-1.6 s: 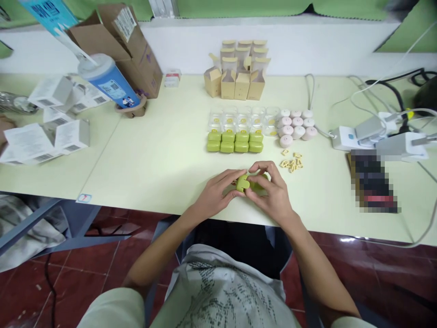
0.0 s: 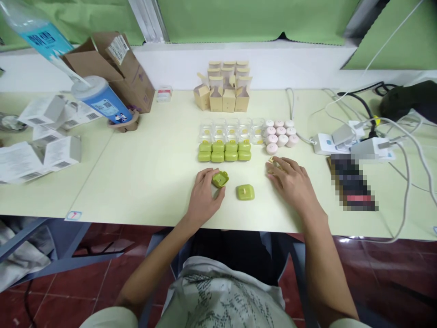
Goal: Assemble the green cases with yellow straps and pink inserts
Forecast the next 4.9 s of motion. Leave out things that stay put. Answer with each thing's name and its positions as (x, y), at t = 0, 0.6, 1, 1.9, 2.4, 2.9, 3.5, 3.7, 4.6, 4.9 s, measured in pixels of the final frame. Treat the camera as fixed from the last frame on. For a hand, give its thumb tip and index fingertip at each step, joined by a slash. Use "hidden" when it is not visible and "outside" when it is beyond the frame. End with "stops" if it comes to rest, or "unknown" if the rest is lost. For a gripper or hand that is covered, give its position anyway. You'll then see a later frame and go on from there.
green case shell: (220, 179) (218, 178) (218, 178) (218, 178) (218, 178) (218, 178) (218, 178) (218, 178) (238, 186) (237, 190)
green case shell: (245, 192) (246, 191) (243, 192) (230, 182) (237, 194) (234, 194) (210, 175) (200, 177) (222, 188) (227, 186)
yellow strap: (244, 190) hidden hidden hidden hidden (240, 189) (281, 169) hidden hidden hidden
left hand: (221, 186)/(220, 171) (243, 208)/(252, 195) (240, 203)/(248, 194) (230, 192)/(230, 170) (236, 205)/(240, 181) (236, 198)/(241, 184) (211, 182)/(212, 164) (201, 183)/(203, 169) (222, 193)/(228, 179) (226, 193)/(233, 178)
right hand: (271, 173)/(267, 166) (276, 159)/(274, 150) (268, 151)/(276, 140) (241, 186)/(238, 185) (241, 195)/(237, 196) (238, 198)/(238, 197) (283, 171)/(284, 172) (266, 177)/(265, 180) (232, 195)/(241, 184) (230, 201)/(240, 182)

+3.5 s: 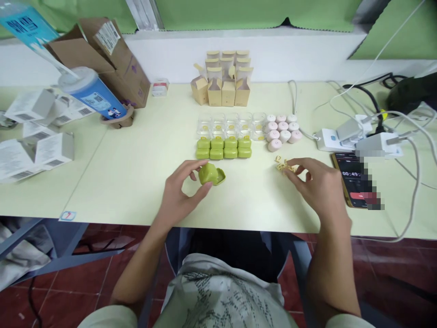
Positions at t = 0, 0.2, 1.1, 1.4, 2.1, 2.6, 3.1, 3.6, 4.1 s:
green case shell: (219, 176) (219, 176) (237, 185) (237, 189) (258, 180) (265, 168) (262, 161) (260, 154) (260, 153)
green case shell: (208, 174) (198, 176) (221, 186) (226, 185) (253, 171) (262, 155) (262, 152) (259, 144) (259, 143)
left hand: (210, 181)/(210, 162) (199, 182)/(202, 167) (221, 192)/(227, 178) (226, 192)/(233, 176) (225, 189)/(230, 170) (223, 188)/(230, 173) (223, 188)/(229, 174) (201, 160)/(193, 144) (206, 155)/(200, 142)
right hand: (285, 168)/(286, 169) (267, 175)/(267, 179) (232, 194)/(241, 182) (229, 200)/(240, 180) (254, 180)/(254, 170) (267, 173)/(266, 158) (269, 166)/(264, 158) (265, 158)/(261, 152) (261, 156)/(258, 148)

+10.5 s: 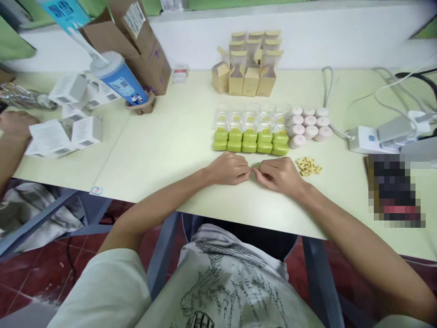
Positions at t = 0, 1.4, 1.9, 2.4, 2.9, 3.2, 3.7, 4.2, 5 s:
green case shell: (221, 135) (220, 168) (242, 170) (253, 175) (254, 181) (254, 183) (251, 180) (259, 182) (260, 184)
green case shell: (220, 146) (232, 177) (275, 196) stops
yellow strap: hidden hidden (317, 162) (273, 174) (262, 179) (263, 179) (264, 180) (265, 181) (250, 180)
left hand: (251, 170)/(238, 175) (230, 185)/(231, 171) (246, 179)/(250, 162) (262, 185)/(265, 168) (264, 195)/(267, 170) (264, 197)/(266, 171) (262, 196)/(266, 168) (266, 198)/(269, 168) (260, 168)/(248, 178)
right hand: (254, 168)/(265, 179) (332, 159)/(328, 156) (316, 162)/(316, 165) (273, 180)/(267, 180) (263, 185)/(259, 188) (260, 188)/(257, 190) (261, 189)/(253, 189) (258, 185)/(256, 170) (254, 183)/(257, 173)

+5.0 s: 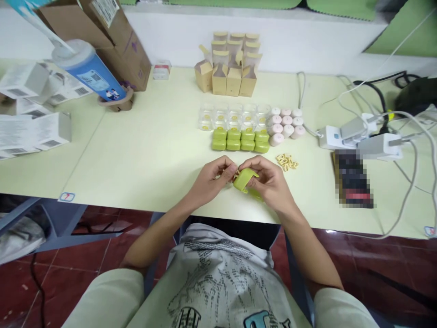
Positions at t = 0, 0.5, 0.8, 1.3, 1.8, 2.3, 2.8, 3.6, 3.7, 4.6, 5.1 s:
green case shell: (244, 179) (241, 176) (226, 161) (197, 142) (202, 136) (205, 133) stops
green case shell: (259, 191) (259, 191) (259, 191) (259, 191) (259, 191) (259, 191) (259, 191) (240, 171) (238, 171) (238, 173) (241, 169)
yellow strap: (235, 176) (224, 164) (218, 158) (196, 137) (202, 129) (204, 128) stops
yellow strap: hidden hidden hidden hidden hidden hidden (291, 166) (264, 165) (256, 165) (248, 167) (243, 168)
left hand: (244, 164)/(233, 175) (240, 160)/(228, 172) (220, 147)/(216, 156) (194, 134)/(191, 137) (201, 138)/(195, 136) (201, 137)/(197, 132) (206, 135)/(194, 128) (244, 187)/(240, 158) (243, 187)/(239, 158) (248, 191)/(250, 160) (246, 185)/(244, 154)
right hand: (239, 179)/(242, 169) (241, 176)/(241, 169) (253, 163)/(253, 152) (270, 155)/(266, 155) (272, 155)/(267, 155) (301, 160)/(301, 159) (296, 169)/(293, 169) (257, 173)/(264, 166) (249, 172)/(255, 167) (242, 176)/(237, 183) (248, 168)/(246, 154)

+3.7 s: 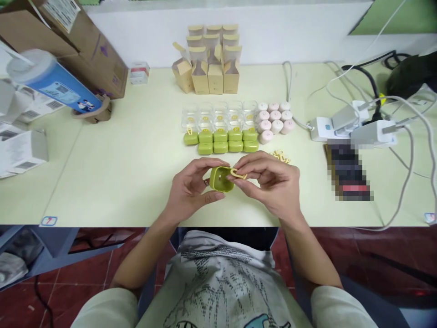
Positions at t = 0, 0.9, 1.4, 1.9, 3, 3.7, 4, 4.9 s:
green case shell: (222, 179) (223, 182) (223, 178) (228, 180) (222, 183) (217, 168) (187, 157) (192, 148)
yellow strap: (238, 174) (229, 177) (225, 178) hidden (213, 171) (209, 162) (184, 153) (188, 143)
left hand: (228, 198)/(221, 167) (234, 201)/(232, 169) (231, 195)/(224, 162) (229, 191)/(228, 164) (218, 164)/(210, 177) (211, 171)/(209, 155) (192, 161)/(186, 150) (189, 154)/(180, 143)
right hand: (232, 182)/(237, 176) (227, 184)/(223, 193) (230, 178)/(228, 160) (221, 187)/(225, 171) (217, 184)/(219, 173) (230, 172)/(220, 162) (236, 166)/(224, 165) (234, 169)/(223, 172)

